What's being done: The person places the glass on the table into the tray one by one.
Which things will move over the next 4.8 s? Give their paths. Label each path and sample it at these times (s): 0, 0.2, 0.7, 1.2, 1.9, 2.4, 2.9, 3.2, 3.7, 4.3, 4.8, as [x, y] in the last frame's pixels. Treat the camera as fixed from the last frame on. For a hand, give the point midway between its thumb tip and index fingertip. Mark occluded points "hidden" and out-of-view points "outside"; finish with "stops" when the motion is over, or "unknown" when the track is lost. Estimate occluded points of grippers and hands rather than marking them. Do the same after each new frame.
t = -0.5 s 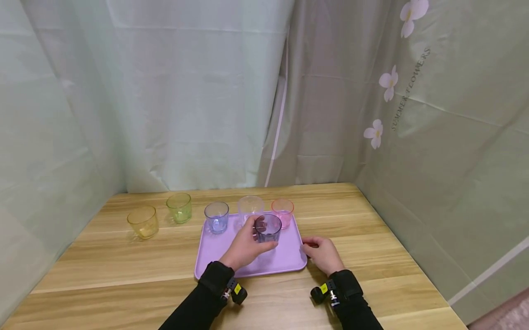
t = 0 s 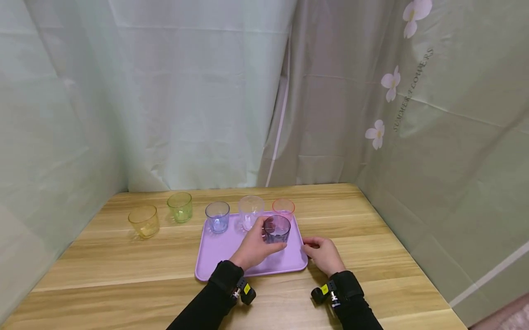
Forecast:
dark gray glass: [277, 230] [280, 232] [286, 238] [288, 240] stops
left hand: [271, 233] [274, 234] [281, 239] [283, 242] [280, 242] [267, 236] [252, 229] [245, 228] [233, 226] [218, 222] [205, 219]

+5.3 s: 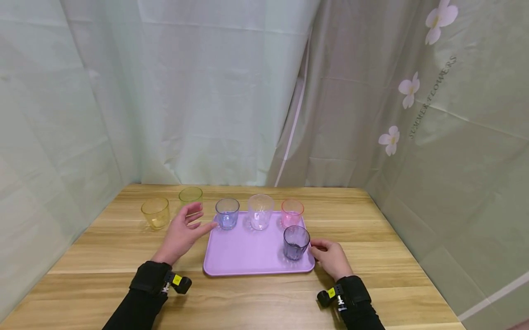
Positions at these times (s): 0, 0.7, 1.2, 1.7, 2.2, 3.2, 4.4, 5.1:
left hand: [198, 214] [175, 207] [158, 199] [143, 194] [134, 193] [145, 207] [145, 209] [143, 201]

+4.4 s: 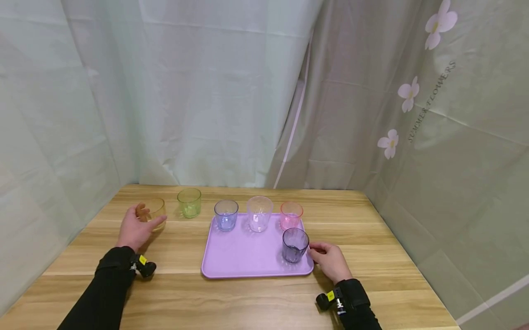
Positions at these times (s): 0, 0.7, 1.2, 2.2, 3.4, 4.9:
yellow glass: [153, 214] [151, 205] [153, 200] [162, 194] [182, 191] [197, 193]
left hand: [143, 210] [141, 202] [144, 197] [153, 191] [174, 188] [191, 191]

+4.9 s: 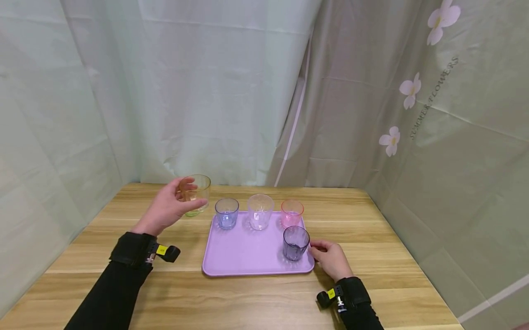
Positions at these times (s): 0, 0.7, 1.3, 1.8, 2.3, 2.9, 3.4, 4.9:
yellow glass: [197, 192] [204, 195] [207, 198] [211, 201] [217, 204] [226, 208] [233, 211] [249, 228]
left hand: [191, 190] [198, 193] [202, 196] [205, 199] [211, 203] [220, 208] [226, 211] [243, 229]

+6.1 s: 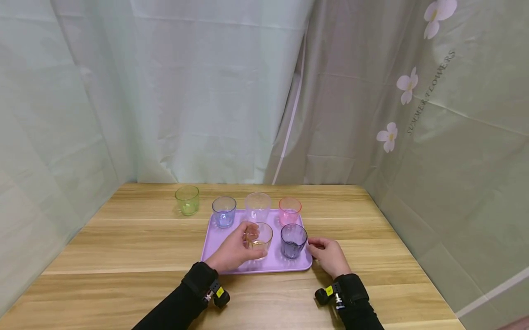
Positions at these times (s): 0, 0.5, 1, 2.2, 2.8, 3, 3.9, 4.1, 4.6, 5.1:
left hand: [252, 243] [255, 244] [256, 244] [243, 238] [236, 234] [233, 233] [216, 230] [212, 230] [200, 227] [189, 222]

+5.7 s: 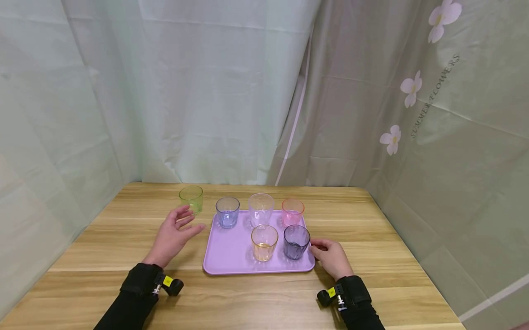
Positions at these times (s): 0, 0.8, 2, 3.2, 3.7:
left hand: [186, 215] [180, 211] [174, 205] stops

